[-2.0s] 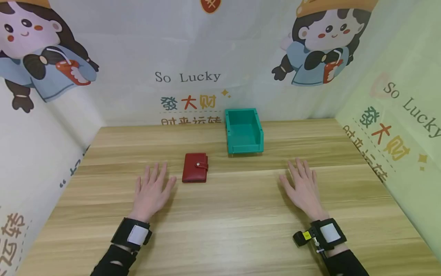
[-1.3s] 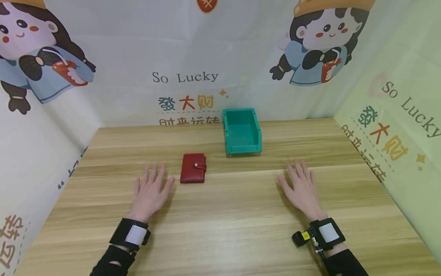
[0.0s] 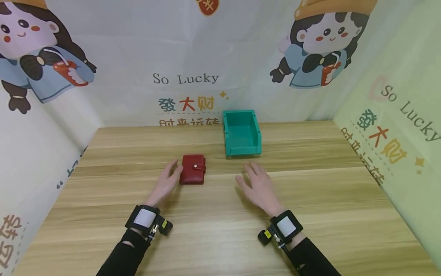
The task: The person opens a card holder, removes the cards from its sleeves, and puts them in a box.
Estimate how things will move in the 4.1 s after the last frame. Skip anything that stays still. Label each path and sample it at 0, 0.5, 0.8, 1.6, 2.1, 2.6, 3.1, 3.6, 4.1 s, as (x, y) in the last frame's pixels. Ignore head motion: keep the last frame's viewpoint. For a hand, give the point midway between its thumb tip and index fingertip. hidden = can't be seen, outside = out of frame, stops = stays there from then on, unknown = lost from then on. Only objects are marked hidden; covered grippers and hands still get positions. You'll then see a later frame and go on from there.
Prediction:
red card holder: (193, 169) (193, 169) (193, 170) (205, 185) (209, 191) (210, 193) (212, 195) stops
left hand: (177, 161) (179, 163) (181, 164) (195, 175) (199, 178) (200, 179) (201, 180) stops
right hand: (234, 168) (213, 165) (203, 165) (208, 178) (208, 183) (207, 186) (209, 190) (211, 190) (214, 188)

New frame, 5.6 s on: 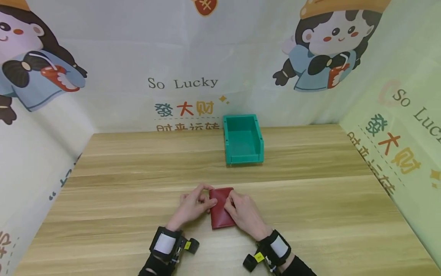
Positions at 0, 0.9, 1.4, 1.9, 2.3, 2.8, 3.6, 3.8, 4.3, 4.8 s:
red card holder: (222, 208) (222, 208) (223, 208) (225, 207) (229, 203) (231, 202) (230, 203) (229, 204) (223, 203) (220, 204)
left hand: (210, 191) (210, 192) (210, 191) (212, 190) (216, 186) (222, 185) (225, 183) (219, 182) (206, 186) (199, 187)
right hand: (223, 199) (223, 199) (224, 201) (229, 198) (244, 196) (245, 194) (237, 197) (236, 196) (234, 190) (234, 190)

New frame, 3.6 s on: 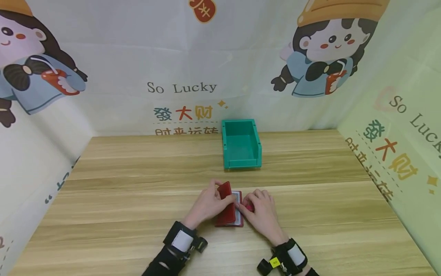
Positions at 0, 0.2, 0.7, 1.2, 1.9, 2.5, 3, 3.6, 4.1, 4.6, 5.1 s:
red card holder: (228, 208) (227, 209) (221, 207) (218, 209) stops
black VIP card: (236, 209) (236, 209) (236, 209) (236, 209) (236, 209) (228, 209) (228, 208) (225, 209) (220, 209) (212, 206) (212, 200)
left hand: (223, 187) (217, 186) (203, 190) (197, 191) (213, 200) (214, 203) (214, 202) (212, 203) (207, 201) (202, 198) (200, 195)

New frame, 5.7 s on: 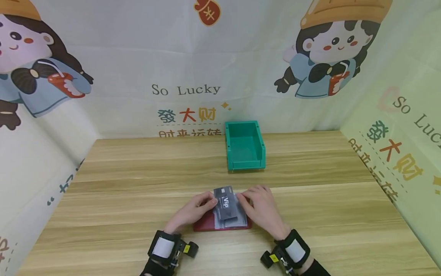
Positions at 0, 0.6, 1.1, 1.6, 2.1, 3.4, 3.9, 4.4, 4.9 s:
black VIP card: (226, 202) (230, 199) (244, 169) (246, 149) (243, 147) (238, 154) stops
left hand: (213, 198) (216, 197) (222, 200) stops
right hand: (231, 195) (229, 195) (242, 168) (244, 149) (241, 144) (236, 149) (235, 148) (237, 149) (227, 177)

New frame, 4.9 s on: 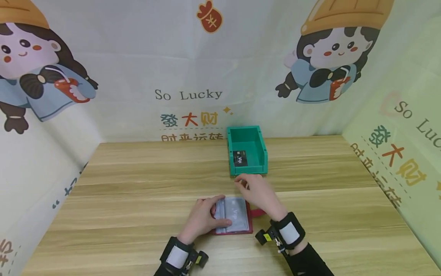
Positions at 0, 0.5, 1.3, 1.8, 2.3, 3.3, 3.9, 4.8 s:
left hand: (223, 204) (222, 204) (222, 204) (220, 200) (215, 200) (207, 197) (215, 199) (220, 204)
right hand: (229, 181) (230, 197) (232, 196) (235, 197) (230, 203) (223, 203) (230, 197) (229, 197)

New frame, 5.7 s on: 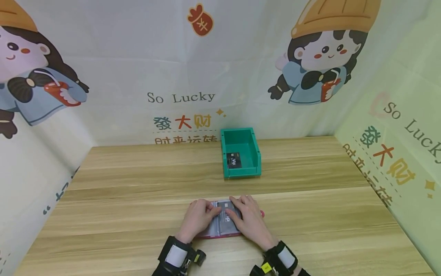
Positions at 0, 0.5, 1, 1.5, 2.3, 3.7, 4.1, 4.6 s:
black VIP card: (228, 218) (227, 217) (223, 217) (217, 217) (210, 207) (220, 210) (223, 211) (225, 209)
left hand: (214, 208) (213, 208) (209, 207) (205, 205) (198, 198) (204, 202) (208, 202) (214, 204)

